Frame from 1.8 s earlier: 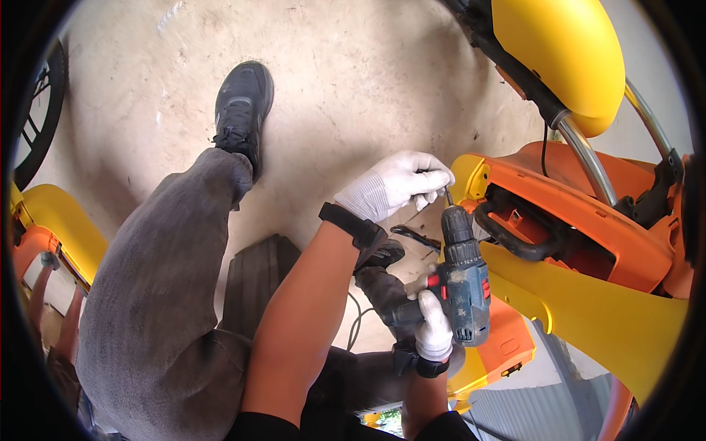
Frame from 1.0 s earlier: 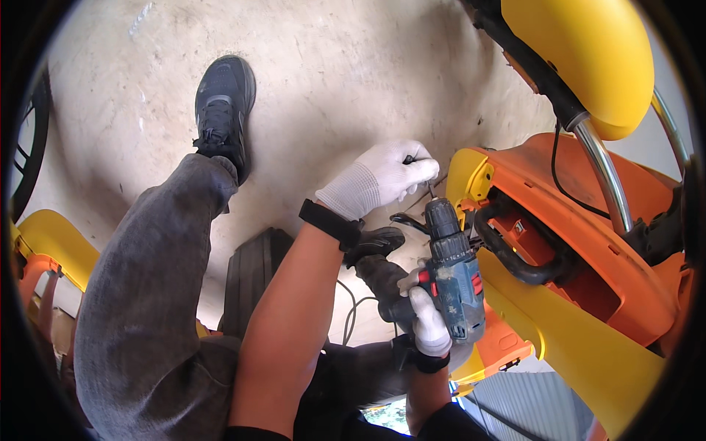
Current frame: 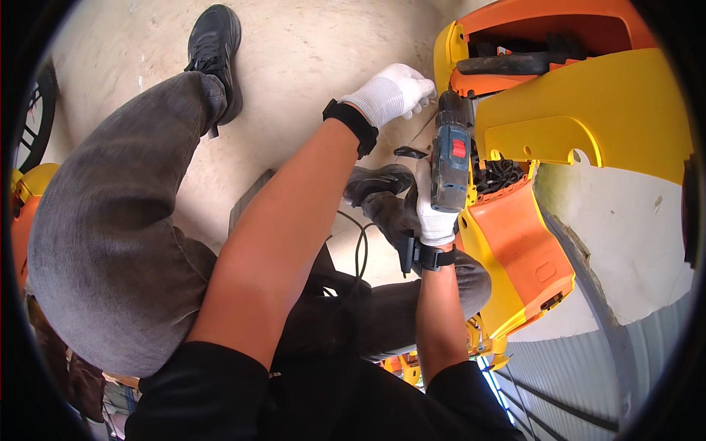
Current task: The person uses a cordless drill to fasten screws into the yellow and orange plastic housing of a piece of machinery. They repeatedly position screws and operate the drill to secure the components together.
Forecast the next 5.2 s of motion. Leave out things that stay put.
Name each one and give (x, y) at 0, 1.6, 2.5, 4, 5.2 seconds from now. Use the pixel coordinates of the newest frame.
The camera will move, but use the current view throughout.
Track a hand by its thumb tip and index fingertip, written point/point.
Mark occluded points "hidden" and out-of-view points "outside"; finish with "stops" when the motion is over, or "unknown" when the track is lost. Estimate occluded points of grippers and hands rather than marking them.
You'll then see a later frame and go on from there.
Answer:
blue cordless drill: (450, 160) (416, 142) (422, 107) hidden (428, 143)
left hand: (431, 83)/(429, 98) (445, 86)/(412, 103) (416, 110)/(393, 103) (468, 63)/(443, 60) (470, 70)/(453, 64)
right hand: (419, 170)/(432, 156) (382, 137)/(395, 124) (394, 125)/(418, 116) (401, 116)/(407, 116) (393, 153)/(428, 133)

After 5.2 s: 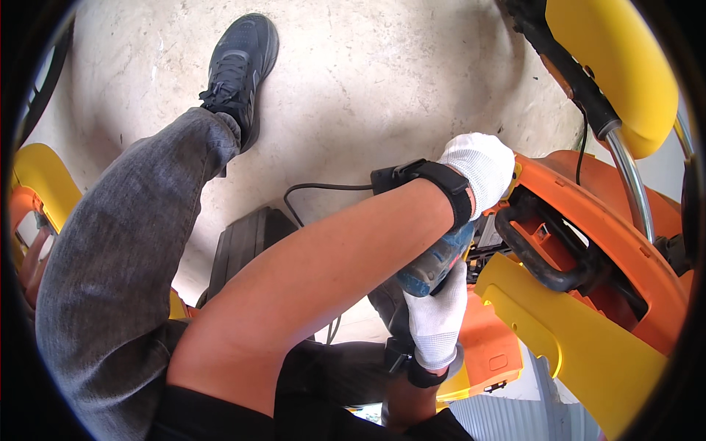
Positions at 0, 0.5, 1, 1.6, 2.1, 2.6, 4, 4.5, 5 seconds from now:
blue cordless drill: (435, 265) (459, 267) hidden hidden (413, 264) (375, 291) hidden hidden hidden
left hand: (501, 189)/(486, 173) (501, 187)/(486, 172) (501, 187)/(484, 176) (500, 190)/(481, 182) (500, 189)/(482, 180) (499, 190)/(482, 179) (506, 191)/(495, 163) (534, 152)/(501, 144) (531, 141)/(514, 148)
right hand: (399, 270)/(437, 249) (411, 275)/(444, 251) (385, 234)/(416, 228) (377, 234)/(407, 224) (381, 246)/(419, 240) (350, 285)/(380, 266) (486, 213)/(494, 209) (484, 208)/(492, 205) (482, 209)/(490, 205)

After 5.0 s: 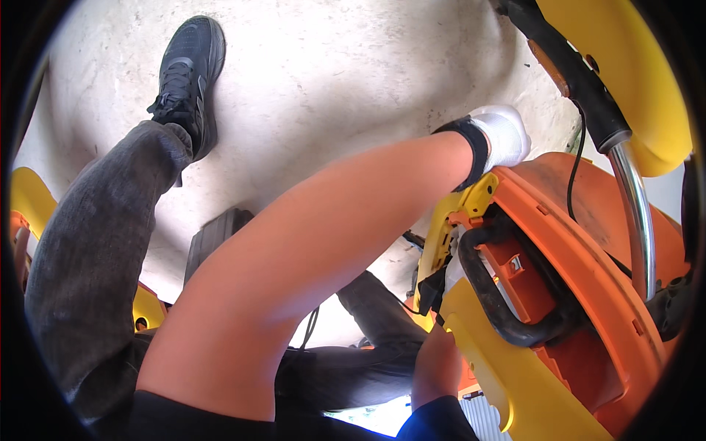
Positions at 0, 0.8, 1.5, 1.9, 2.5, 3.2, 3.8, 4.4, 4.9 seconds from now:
blue cordless drill: hidden hidden hidden hidden hidden (407, 377) (425, 434) (425, 431) (412, 404)
small dark screw: hidden hidden hidden hidden hidden hidden (454, 437) (444, 434) (435, 435)
left hand: (519, 147)/(500, 154) (515, 156)/(512, 158) (517, 138)/(506, 146) (494, 121)/(491, 120) (496, 153)/(475, 159) (502, 420)/(475, 391) outside/(453, 423) (461, 437)/(423, 428) (460, 437)/(407, 429)
right hand: (462, 218)/(472, 213) (461, 220)/(471, 215) (461, 225)/(471, 219) (461, 274)/(473, 270) (461, 238)/(478, 238) (377, 394)/(378, 360) outside/(398, 413) outside/(401, 406) (385, 396)/(391, 394)

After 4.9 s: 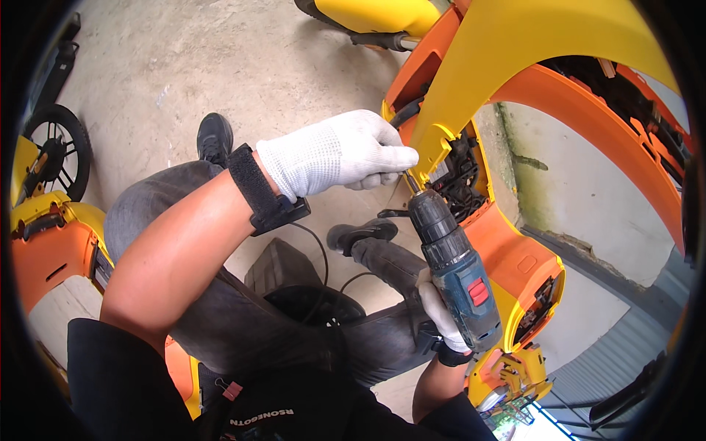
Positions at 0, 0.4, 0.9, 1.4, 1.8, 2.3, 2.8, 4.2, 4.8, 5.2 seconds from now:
blue cordless drill: (459, 278) (390, 265) (347, 255) (325, 230) (315, 161) (308, 113) (305, 82) hidden (342, 96) (344, 94)
small dark screw: (407, 171) (398, 157) (384, 163) (400, 137) (410, 121) hidden hidden hidden hidden hidden
left hand: (420, 157)/(386, 178) (410, 139)/(388, 164) (402, 149)/(377, 165) (396, 157)/(370, 161) (349, 14)/(342, 52) (344, 8)/(339, 31) (356, 23)/(352, 45) (341, 29)/(345, 28) (325, 98)/(306, 105) (344, 113)/(345, 111)
right hand: (430, 282)/(432, 276) (383, 275)/(393, 247) (343, 279)/(359, 231) (335, 261)/(350, 223) (300, 191)/(332, 163) (276, 116)/(302, 118) (289, 107)/(311, 116) (312, 103)/(331, 115) (318, 96)/(337, 100) (324, 107)/(332, 105)

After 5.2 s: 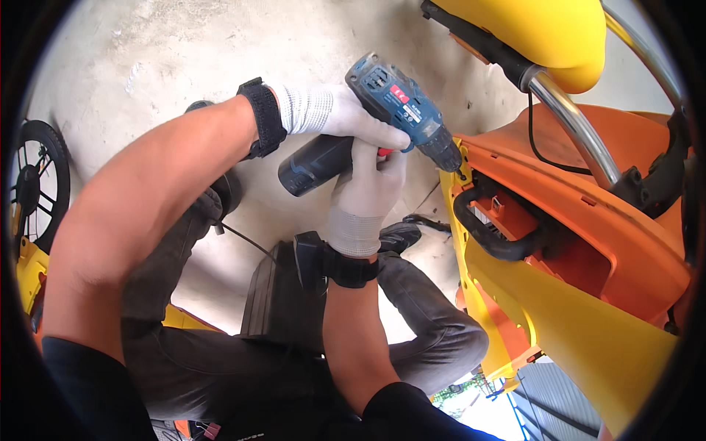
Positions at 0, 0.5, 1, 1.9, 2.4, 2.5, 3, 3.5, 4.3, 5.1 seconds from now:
blue cordless drill: (397, 108) (404, 106) (408, 105) (405, 110) (415, 106) (411, 107) (411, 110) (410, 115) (406, 125) (385, 231)
left hand: (394, 146)/(394, 132) (389, 156)/(408, 136) (384, 157)/(398, 146) (378, 153)/(390, 147) (382, 143)/(401, 131) (380, 143)/(398, 132) (387, 140)/(406, 135) (372, 142)/(390, 135) (371, 154)/(386, 151) (409, 285)/(392, 262)
right hand: (363, 131)/(375, 121) (436, 241)/(448, 220) (483, 241)/(468, 227) (468, 231)/(471, 223) (467, 230)/(463, 229) (459, 234)/(475, 220) (466, 230)/(464, 228) (456, 236)/(474, 223) (458, 232)/(468, 222) (356, 326)/(388, 271)

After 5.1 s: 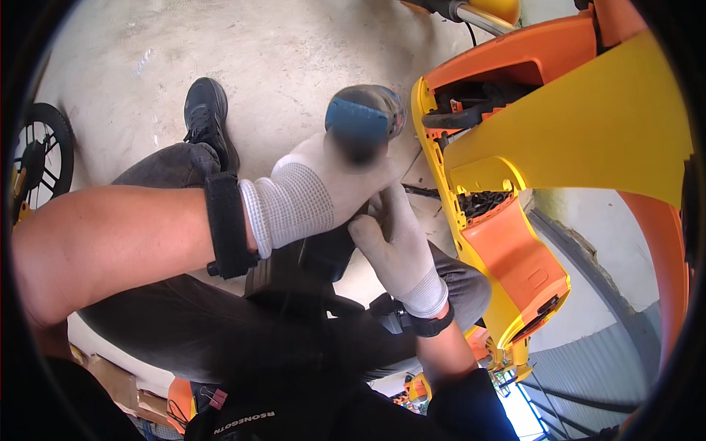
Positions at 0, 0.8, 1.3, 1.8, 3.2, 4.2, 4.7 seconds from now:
blue cordless drill: (362, 127) (480, 270) (534, 293) (519, 253) (481, 251) (458, 246) (456, 229)
small dark screw: hidden hidden hidden hidden (433, 206) (406, 197) (403, 176)
left hand: (388, 167)/(373, 163) (421, 246)/(425, 241) (458, 263)/(442, 271) (463, 230)/(455, 230) (437, 197)/(428, 206) (412, 187)/(402, 199) (403, 166)/(401, 172)
right hand: (345, 226)/(371, 175) (469, 315)/(453, 286) (509, 303)/(509, 282) (498, 266)/(500, 243) (462, 272)/(470, 251) (440, 269)/(449, 245) (439, 246)/(436, 236)

